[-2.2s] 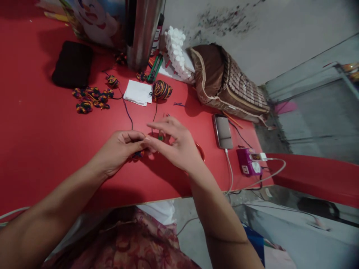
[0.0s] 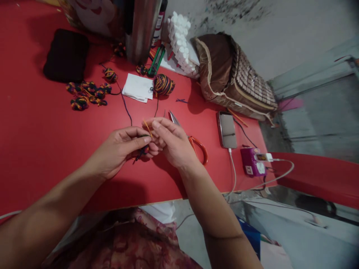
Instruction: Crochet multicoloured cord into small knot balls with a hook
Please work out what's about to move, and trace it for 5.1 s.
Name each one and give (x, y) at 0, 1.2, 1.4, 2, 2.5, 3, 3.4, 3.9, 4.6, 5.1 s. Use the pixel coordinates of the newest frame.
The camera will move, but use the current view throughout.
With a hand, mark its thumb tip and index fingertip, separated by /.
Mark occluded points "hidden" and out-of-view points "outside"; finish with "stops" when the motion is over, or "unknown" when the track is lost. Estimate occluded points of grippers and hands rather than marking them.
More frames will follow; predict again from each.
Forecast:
multicoloured crocheted cord piece: (143, 148) (142, 148) (141, 148) (136, 144) (139, 137) (141, 139) (146, 145) (145, 147) (145, 149) (149, 151)
left hand: (159, 138)/(154, 141) (156, 137)/(153, 142) (153, 137)/(150, 140) (147, 131)/(146, 135) (146, 126)/(134, 130) (149, 132)/(134, 133) (150, 143)/(140, 136) (147, 147)/(141, 140) (144, 146)/(142, 144) (150, 142)/(148, 143)
right hand: (148, 122)/(146, 126) (148, 126)/(149, 129) (149, 127)/(149, 129) (153, 131)/(151, 136) (147, 131)/(150, 136) (146, 131)/(150, 136) (149, 134)/(155, 139) (142, 139)/(149, 146) (142, 136)/(155, 151) (156, 125)/(157, 136)

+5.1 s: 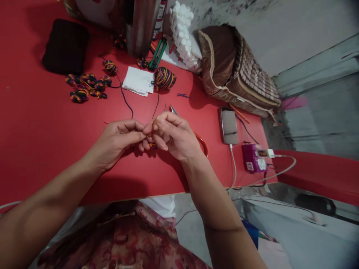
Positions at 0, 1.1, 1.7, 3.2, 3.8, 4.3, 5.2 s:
multicoloured crocheted cord piece: (149, 143) (140, 135) (135, 133) (136, 129) (136, 124) (133, 125) (136, 127)
scissors with yellow and red handles: (186, 130) (186, 130) (186, 130) (186, 130) (185, 133) (201, 148) (158, 162)
left hand: (150, 135)/(148, 136) (144, 124)/(139, 119) (142, 120)/(137, 116) (128, 113)/(122, 106) (137, 121)/(131, 108) (137, 122)/(128, 111) (138, 125)/(131, 114)
right hand: (156, 116)/(157, 129) (142, 128)/(143, 126) (138, 136)/(145, 138) (142, 135)/(141, 122) (196, 155)/(195, 138) (192, 165)/(189, 144) (156, 184)/(148, 165)

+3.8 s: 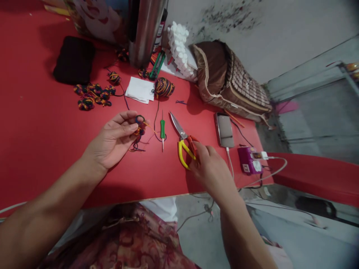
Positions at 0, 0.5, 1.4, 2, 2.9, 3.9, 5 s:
multicoloured crocheted cord piece: (140, 129) (137, 130) (139, 133) (138, 133) (143, 138) (151, 136) (145, 129)
scissors with yellow and red handles: (184, 137) (199, 151) (160, 164) (169, 159) (183, 136) stops
left hand: (140, 127)/(135, 116) (140, 127)/(131, 118) (141, 130)/(135, 120) (140, 129)/(135, 120) (157, 145)/(152, 129) (158, 142)/(148, 140) (154, 140)/(154, 114)
right hand: (195, 158)/(193, 142) (192, 167)/(188, 147) (160, 184)/(151, 168) (166, 168)/(160, 162) (143, 138)/(153, 143) (155, 132)/(159, 135) (148, 132)/(150, 126)

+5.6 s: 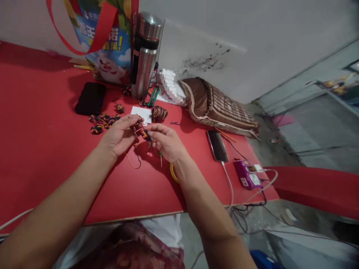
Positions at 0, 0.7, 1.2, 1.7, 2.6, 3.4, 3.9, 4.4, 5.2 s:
left hand: (142, 116)/(137, 118) (142, 122)/(139, 124) (142, 121)/(139, 122) (143, 121)/(142, 125) (150, 131)/(145, 132) (155, 140)/(150, 129) (154, 134)/(150, 129) (152, 134)/(148, 133) (150, 128)/(146, 132)
right hand: (144, 133)/(147, 130) (141, 139)/(144, 134) (141, 138)/(144, 135) (146, 135)/(147, 127) (154, 128)/(155, 127) (149, 137)/(154, 136) (153, 133)/(156, 135) (150, 135)/(153, 134) (148, 132)/(154, 135)

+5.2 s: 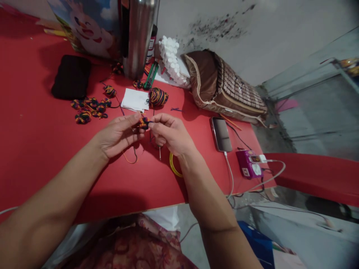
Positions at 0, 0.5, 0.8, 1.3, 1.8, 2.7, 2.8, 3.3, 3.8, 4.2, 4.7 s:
multicoloured crocheted cord piece: (144, 123) (145, 118) (146, 118) (144, 120) (149, 129) (149, 140) (150, 139) (152, 136) (147, 133) (153, 139) (145, 130)
left hand: (147, 115)/(142, 120) (149, 121)/(142, 120) (149, 121)/(142, 121) (150, 120)/(142, 121) (156, 127)/(150, 123) (158, 136)/(153, 136) (158, 136)/(154, 134) (158, 137)/(154, 130) (156, 127)/(153, 129) (164, 133)/(150, 123) (151, 125)/(142, 126)
right hand: (145, 121)/(152, 124) (151, 120)/(156, 124) (143, 128)/(151, 132) (146, 128)/(152, 130) (153, 116)/(158, 123) (160, 111)/(166, 122) (161, 110)/(166, 122) (165, 108)/(165, 120) (161, 112)/(161, 121) (151, 112)/(156, 123) (144, 119)/(149, 128)

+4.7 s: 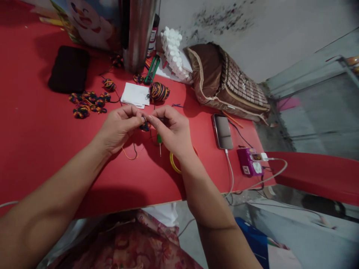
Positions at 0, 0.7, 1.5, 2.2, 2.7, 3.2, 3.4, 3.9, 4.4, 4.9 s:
multicoloured crocheted cord piece: (145, 125) (138, 127) (149, 126) (144, 123) (144, 122) (148, 126) (146, 126) (148, 128) (144, 129) (143, 127)
left hand: (151, 121)/(142, 121) (143, 117)/(138, 119) (157, 123)/(150, 126) (152, 119)/(146, 119) (154, 119)/(144, 116) (150, 128)/(142, 123) (148, 120)/(141, 124) (152, 127)/(146, 121) (147, 126)/(144, 118) (146, 124)/(146, 117)
right hand: (144, 114)/(150, 123) (140, 123)/(142, 128) (149, 117)/(145, 115) (148, 120)/(150, 127) (148, 121)/(145, 122) (154, 115)/(156, 117) (152, 115)/(154, 117) (153, 116)/(153, 117) (154, 118)/(158, 121) (158, 112)/(166, 118)

